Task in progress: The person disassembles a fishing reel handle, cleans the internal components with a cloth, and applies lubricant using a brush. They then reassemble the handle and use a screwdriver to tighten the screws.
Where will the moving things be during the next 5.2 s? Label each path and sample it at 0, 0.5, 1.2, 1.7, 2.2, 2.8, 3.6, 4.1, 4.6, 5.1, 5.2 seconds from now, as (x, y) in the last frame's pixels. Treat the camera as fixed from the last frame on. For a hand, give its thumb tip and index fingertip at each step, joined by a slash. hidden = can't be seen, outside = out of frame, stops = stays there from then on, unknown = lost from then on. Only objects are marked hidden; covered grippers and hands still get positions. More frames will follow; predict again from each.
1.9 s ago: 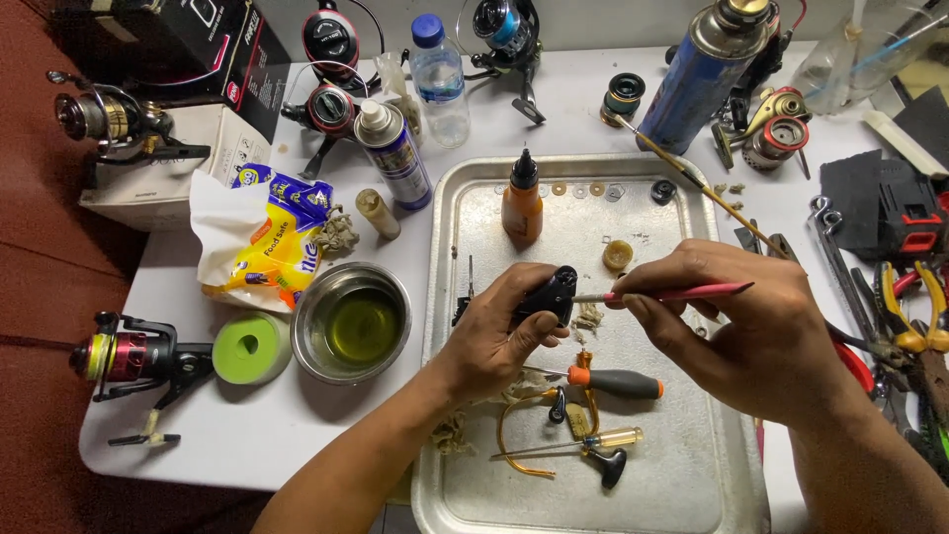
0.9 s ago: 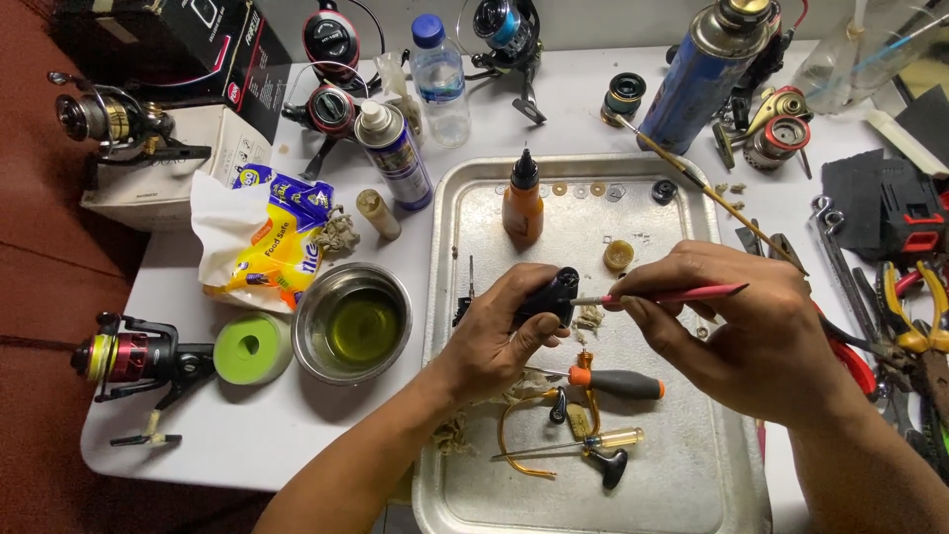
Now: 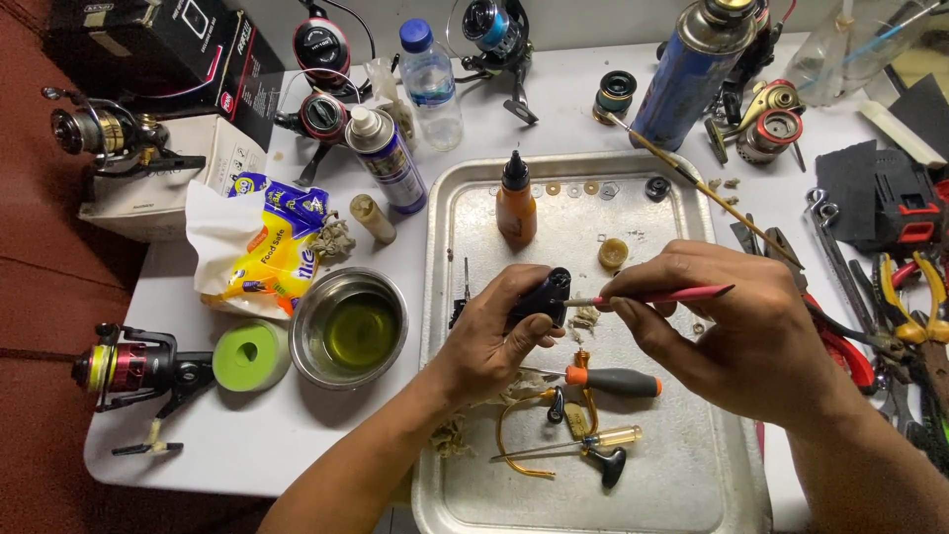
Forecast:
black and purple reel rotor: (541, 298) (542, 298) (523, 287) (526, 309) (534, 333) (535, 305) (496, 291) (478, 298) (512, 308) (527, 312) (528, 311)
pink-handled brush: (648, 297) (647, 296) (676, 188) (592, 258) (575, 282) (619, 232) (820, 136) (707, 212) (681, 253) stops
left hand: (543, 322)/(557, 275) (544, 323)/(559, 275) (535, 320)/(538, 269) (549, 340)/(533, 284) (541, 361)/(552, 267) (532, 326)/(539, 282) (465, 274)/(516, 264) (459, 265)/(518, 284) (499, 274)/(539, 277) (507, 288)/(538, 271) (508, 291)/(537, 270)
right hand: (614, 300)/(606, 299) (614, 303)/(607, 299) (681, 240)/(630, 214) (571, 321)/(548, 260) (561, 343)/(539, 294) (587, 336)/(580, 236) (731, 233)/(783, 105) (692, 274)/(668, 226) (693, 258)/(695, 243) (685, 267)/(688, 250) (683, 268)/(687, 250)

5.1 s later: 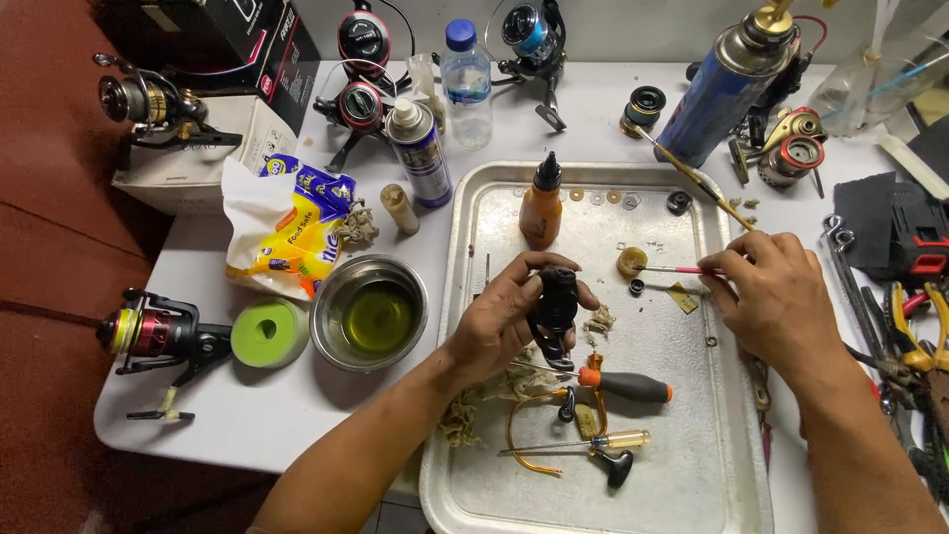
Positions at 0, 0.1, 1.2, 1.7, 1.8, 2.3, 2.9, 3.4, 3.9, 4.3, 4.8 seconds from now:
black and purple reel rotor: (555, 309) (556, 308) (568, 319) (556, 307) (557, 307) (558, 309) (559, 312) (563, 314) (565, 318) stops
pink-handled brush: (697, 270) (698, 271) (740, 332) (647, 284) (647, 289) (637, 309) (644, 293) (644, 296) (634, 293) stops
left hand: (537, 284)/(567, 270) (538, 287)/(566, 269) (557, 292)/(596, 291) (539, 286)/(571, 274) (540, 284)/(571, 274) (538, 283)/(570, 273) (540, 287)/(571, 280) (544, 291)/(571, 281) (549, 295)/(573, 283) (548, 296)/(575, 283) (553, 300)/(582, 290)
right hand: (702, 281)/(706, 265) (701, 282)/(706, 265) (750, 352)/(722, 331) (633, 281)/(618, 280) (634, 282)/(620, 283) (619, 302)/(596, 301) (632, 290)/(614, 292) (625, 296)/(619, 293) (614, 296)/(621, 297) stops

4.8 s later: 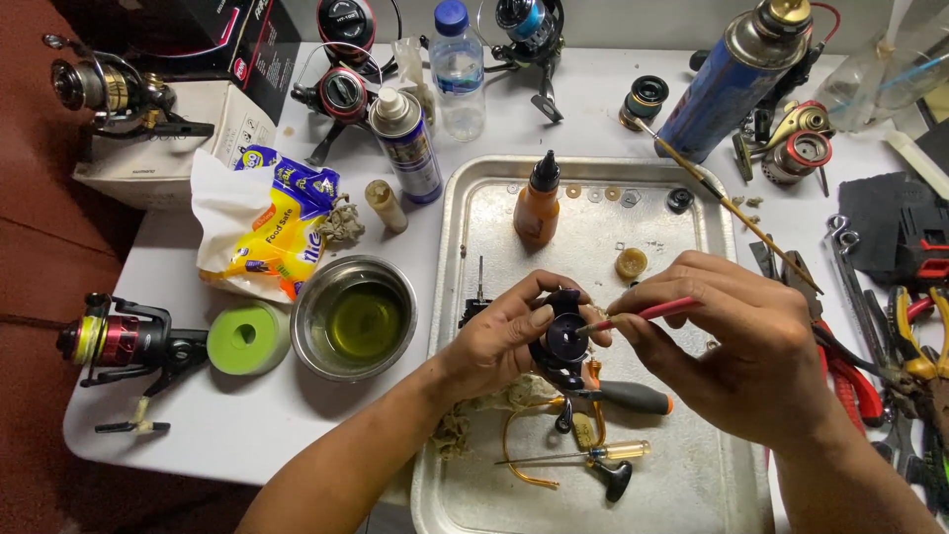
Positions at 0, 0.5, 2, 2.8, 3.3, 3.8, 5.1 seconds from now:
black and purple reel rotor: (565, 338) (562, 335) (564, 341) (563, 344) (563, 342) (563, 339) (547, 312)
pink-handled brush: (638, 316) (645, 324) (653, 318) (661, 317) (654, 324) (655, 332) hidden
left hand: (548, 313)/(579, 301) (548, 310)/(575, 298) (549, 316)/(581, 303) (549, 318)/(581, 306) (550, 317)/(581, 308) (550, 316)/(581, 304) (528, 291)/(558, 275)
right hand: (620, 321)/(622, 320) (622, 321)/(623, 321) (637, 324)/(618, 318) (646, 321)/(632, 322) (640, 326)/(625, 324) (629, 335)/(628, 331) (682, 219)/(656, 207)

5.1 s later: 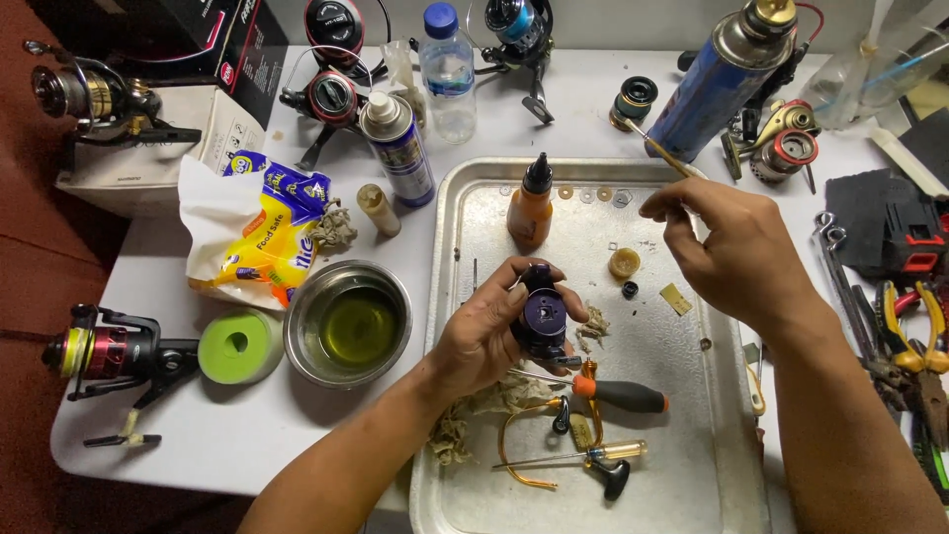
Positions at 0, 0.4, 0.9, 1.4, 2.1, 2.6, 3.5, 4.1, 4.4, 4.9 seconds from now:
right hand: (674, 219)/(649, 207) (667, 212)/(670, 209) (633, 248)/(634, 244) (661, 222)/(641, 200) (621, 242)/(619, 237) (623, 246)/(622, 239) (619, 254)/(616, 242) (623, 257)/(618, 248) (634, 249)/(632, 237) (630, 234)/(632, 222)

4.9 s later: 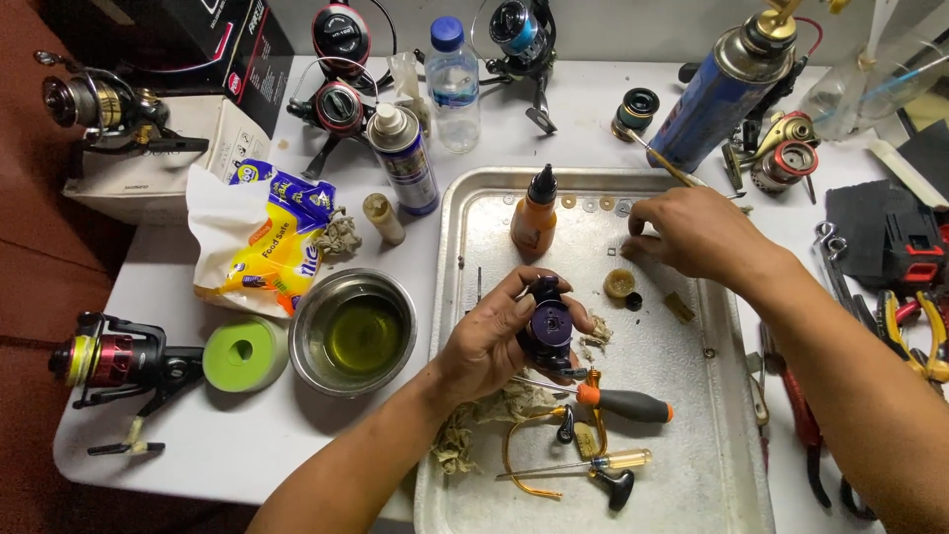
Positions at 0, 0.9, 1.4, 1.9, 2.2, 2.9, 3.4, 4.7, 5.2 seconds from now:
black and purple reel rotor: (549, 325) (551, 327) (545, 331) (526, 330) stops
pink-handled brush: hidden hidden hidden (686, 290) (676, 293) (689, 300) (706, 344) (644, 398) (644, 394)
tiny metal clip: (611, 251) (607, 250) (612, 241) (571, 330) (563, 337) (571, 343) stops
left hand: (528, 295)/(561, 283) (527, 298)/(561, 285) (526, 300)/(564, 286) (559, 336)/(553, 298) (565, 338)/(549, 303) (561, 347)/(545, 311) (556, 346)/(540, 308) stops
right hand: (635, 243)/(636, 232) (614, 256)/(617, 244) (624, 243)/(626, 231) (586, 331)/(582, 333) (582, 344)/(577, 349) (589, 362)/(578, 347) (759, 414)/(720, 339) (700, 476)/(658, 403) (697, 469)/(654, 398)

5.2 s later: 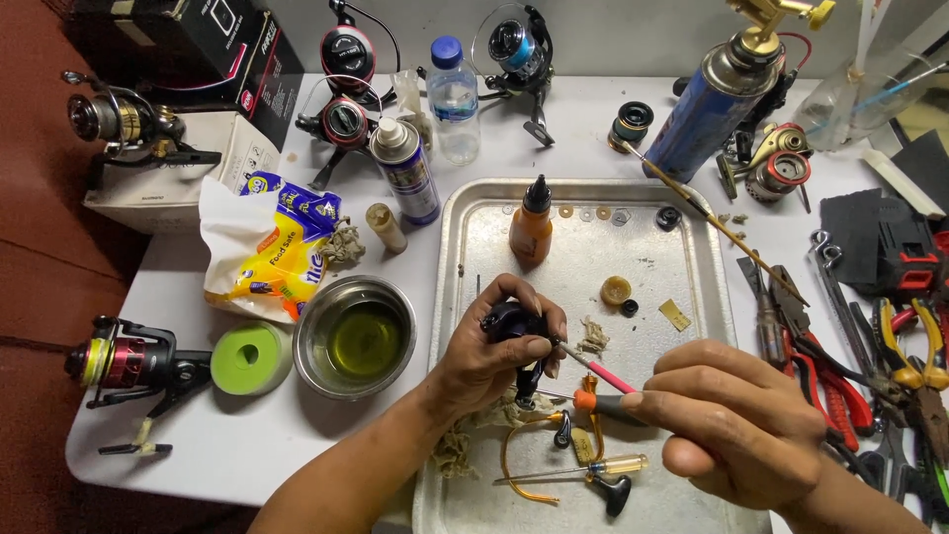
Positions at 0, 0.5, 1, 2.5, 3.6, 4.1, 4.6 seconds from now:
black and purple reel rotor: (515, 332) (514, 332) (514, 329) (521, 339) (550, 337) (556, 345) (545, 331)
pink-handled brush: (626, 389) (625, 391) (630, 391) hidden hidden hidden (711, 323)
left hand: (543, 346)/(533, 311) (543, 348)/(534, 311) (543, 345)/(534, 309) (549, 356)/(543, 321) (541, 387)/(548, 307) (551, 388)/(559, 318) (540, 361)/(549, 292)
right hand: (674, 459)/(637, 393) (678, 455)/(634, 396) (693, 453)/(647, 399) (576, 364)/(576, 350) (569, 353)/(567, 343) (572, 363)/(581, 357) (727, 282)/(672, 275)

